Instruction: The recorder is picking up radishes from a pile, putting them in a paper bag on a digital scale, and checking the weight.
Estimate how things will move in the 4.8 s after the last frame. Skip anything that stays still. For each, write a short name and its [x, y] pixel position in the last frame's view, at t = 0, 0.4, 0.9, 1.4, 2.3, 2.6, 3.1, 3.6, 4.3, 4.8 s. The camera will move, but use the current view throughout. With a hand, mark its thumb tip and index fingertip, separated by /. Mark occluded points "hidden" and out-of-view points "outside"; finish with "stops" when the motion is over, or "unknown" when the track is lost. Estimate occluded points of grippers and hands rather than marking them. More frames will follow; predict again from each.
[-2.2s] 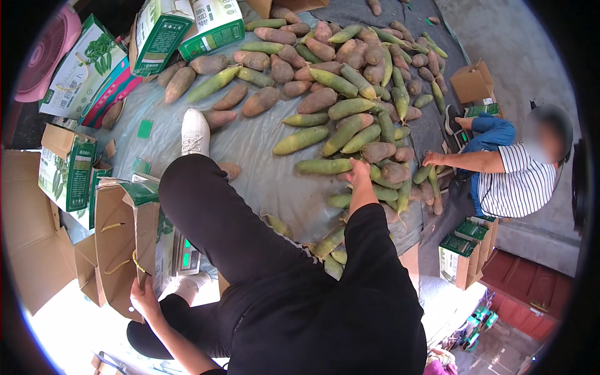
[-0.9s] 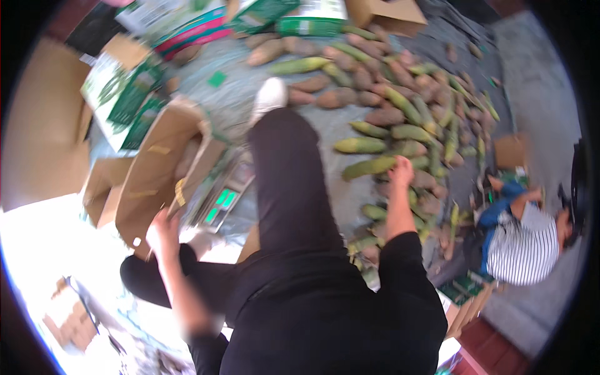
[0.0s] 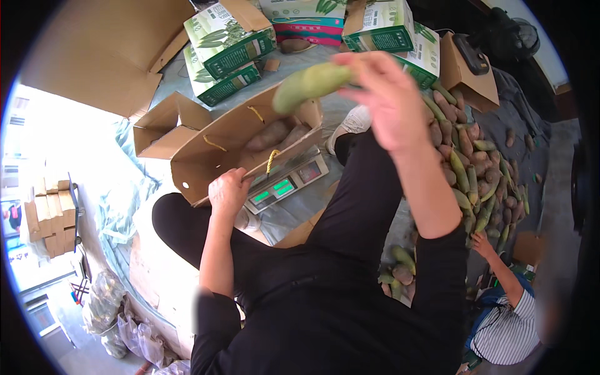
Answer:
green radish: [311, 84] [266, 148] stops
green radish: [416, 191] [416, 191] [416, 191] [423, 173] [433, 140] [402, 75] [238, 135] [245, 141] stops
green radish: [446, 211] [446, 211] [446, 211] [446, 211] [446, 211] [446, 211] [446, 211] [446, 211] [439, 212] [432, 214]
left hand: [251, 179]/[244, 178] [245, 183]/[241, 177] [247, 181]/[241, 177] [252, 183]/[247, 182] [255, 181]/[249, 180] [253, 181]/[249, 179] [247, 180]/[242, 176] [244, 179]/[238, 176] [237, 181]/[230, 179] [241, 185]/[236, 180]
right hand: [374, 69]/[359, 67] [233, 121]/[233, 114] [427, 145]/[426, 147] [398, 186]/[402, 178] [426, 144]/[437, 134] [430, 80]/[439, 63] [243, 119]/[258, 100] [399, 114]/[401, 110] [444, 213]/[459, 213] [444, 211]/[457, 211]

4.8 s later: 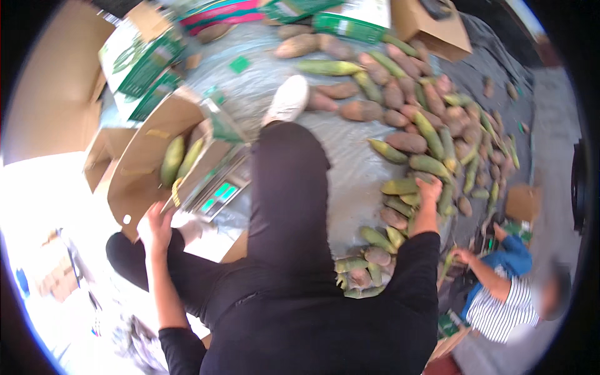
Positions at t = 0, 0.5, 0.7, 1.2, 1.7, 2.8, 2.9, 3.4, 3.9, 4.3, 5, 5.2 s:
open cardboard box with yellow rope handles: [171, 159] [163, 163] [161, 163] [163, 164] [164, 172] [166, 163] [167, 163] [165, 164] [168, 162] [164, 163] [166, 171] [164, 164]
green radish: [404, 186] [403, 186] [395, 170] [286, 62] [168, 182] stops
green radish: [410, 199] [410, 199] [410, 199] [410, 199] [410, 199] [410, 199] [410, 199] [423, 197] [405, 200] [384, 172] [177, 102] [203, 130]
right hand: [418, 180]/[433, 178] [405, 181]/[418, 177] [395, 169]/[411, 160] [315, 67]/[351, 34] [149, 155]/[157, 130] [394, 195]/[393, 198] [402, 193]/[398, 197] [411, 190]/[406, 194] [399, 201]/[392, 201] [384, 189]/[377, 188] [225, 95]/[227, 77] [286, 82]/[286, 71]

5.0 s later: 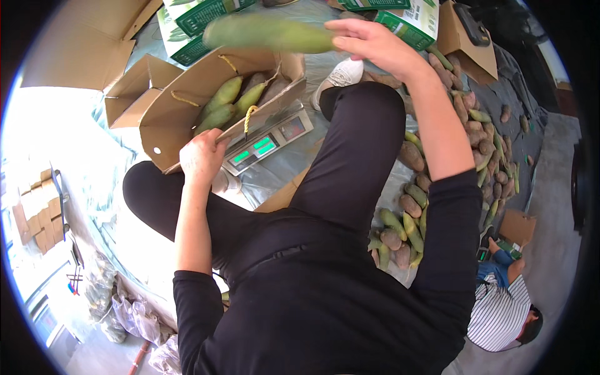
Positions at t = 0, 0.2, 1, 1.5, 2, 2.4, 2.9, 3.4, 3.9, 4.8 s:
green radish: [272, 36] [276, 73] stops
green radish: [417, 235] [417, 235] [417, 235] [417, 235] [417, 235] [417, 235] [416, 238] [416, 235] [423, 226] [341, 19]
left hand: [227, 140]/[221, 137] [225, 140]/[219, 136] [190, 140]/[187, 124] [174, 137]/[172, 127] [169, 136]/[168, 126] [166, 136]/[165, 127] [162, 139]/[161, 131] [169, 142]/[168, 133] [177, 138]/[175, 131] [179, 144]/[177, 135]
right hand: [342, 41]/[334, 31] [376, 54]/[371, 46] [356, 198]/[354, 197] [350, 198]/[349, 197] [361, 204]/[361, 202] [399, 218]/[400, 214] [400, 219]/[401, 215] [402, 229]/[402, 225] [411, 214]/[418, 204] [397, 31]/[401, 14]

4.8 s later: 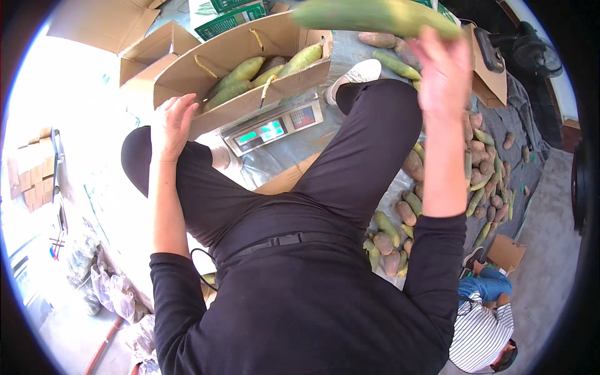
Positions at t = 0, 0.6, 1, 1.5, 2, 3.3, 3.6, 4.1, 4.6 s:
open cardboard box with yellow rope handles: [242, 73] [242, 73] [242, 73] [242, 73] [241, 74] [144, 106] [138, 150] [147, 171] [146, 172]
green radish: [375, 16] [232, 76] stops
left hand: [193, 106]/[192, 97] [187, 106]/[187, 98] [188, 104]/[188, 95] [162, 99]/[157, 87] [172, 100]/[167, 98] [101, 142]/[106, 146] [110, 191]/[114, 193] [135, 211]/[131, 214] [166, 182]/[166, 176]
right hand: [426, 32]/[431, 20] [362, 36]/[364, 27] [361, 39]/[362, 32] [350, 40]/[351, 32] [331, 39]/[336, 32] [193, 48]/[198, 46] [154, 106]/[164, 91] [203, 80]/[209, 76] [264, 81]/[267, 78]

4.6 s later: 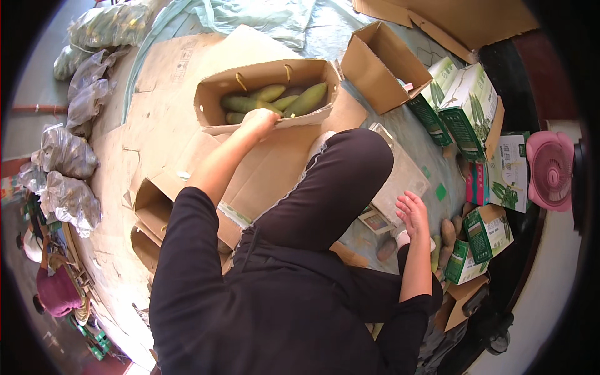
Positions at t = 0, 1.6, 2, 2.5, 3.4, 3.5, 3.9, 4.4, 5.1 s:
open cardboard box with yellow rope handles: [267, 96] [224, 195] stops
green and white printed radish box: [487, 232] [487, 232] [487, 232] [487, 232] [488, 235] [485, 238] [486, 219] [465, 193] [466, 204]
left hand: [270, 127]/[274, 123] [282, 141]/[293, 138] [410, 148]/[416, 144] [398, 132]/[398, 129] [401, 133]/[401, 130] stops
right hand: [406, 196]/[405, 192] [448, 237]/[448, 228] [464, 249]/[466, 242] [471, 258]/[474, 259] [466, 243]/[478, 248] [456, 239]/[469, 243] [452, 229]/[459, 217] [490, 219]/[499, 216] [489, 229]/[493, 230]

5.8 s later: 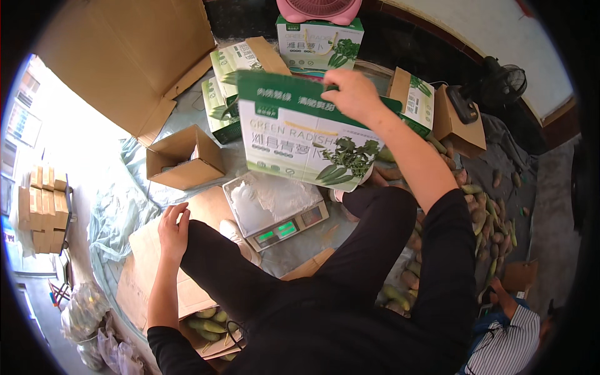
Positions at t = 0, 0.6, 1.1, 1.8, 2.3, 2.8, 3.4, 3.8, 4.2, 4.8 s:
green and white printed radish box: [314, 129] [292, 146] [268, 176] [260, 171] [276, 166] [263, 166] [260, 166] [262, 165] [264, 168] [271, 172]
brown radish: hidden hidden hidden hidden hidden hidden [393, 310] [399, 314] [404, 318] [408, 262]
left hand: [186, 211]/[186, 206] [182, 215]/[182, 211] [180, 217]/[180, 210] [176, 212]/[177, 205] [258, 227]/[259, 199] [255, 216]/[254, 194] [249, 212]/[244, 195] [250, 215]/[247, 199] [254, 214]/[252, 204] [256, 218]/[257, 213]
right hand: [326, 96]/[330, 87] [300, 103]/[300, 98] [264, 125]/[267, 127] [294, 189]/[296, 183] [307, 185]/[307, 174] [401, 234]/[400, 233] [365, 291]/[367, 290] [384, 306]/[386, 302] [390, 305]/[390, 303] [409, 266]/[421, 256]

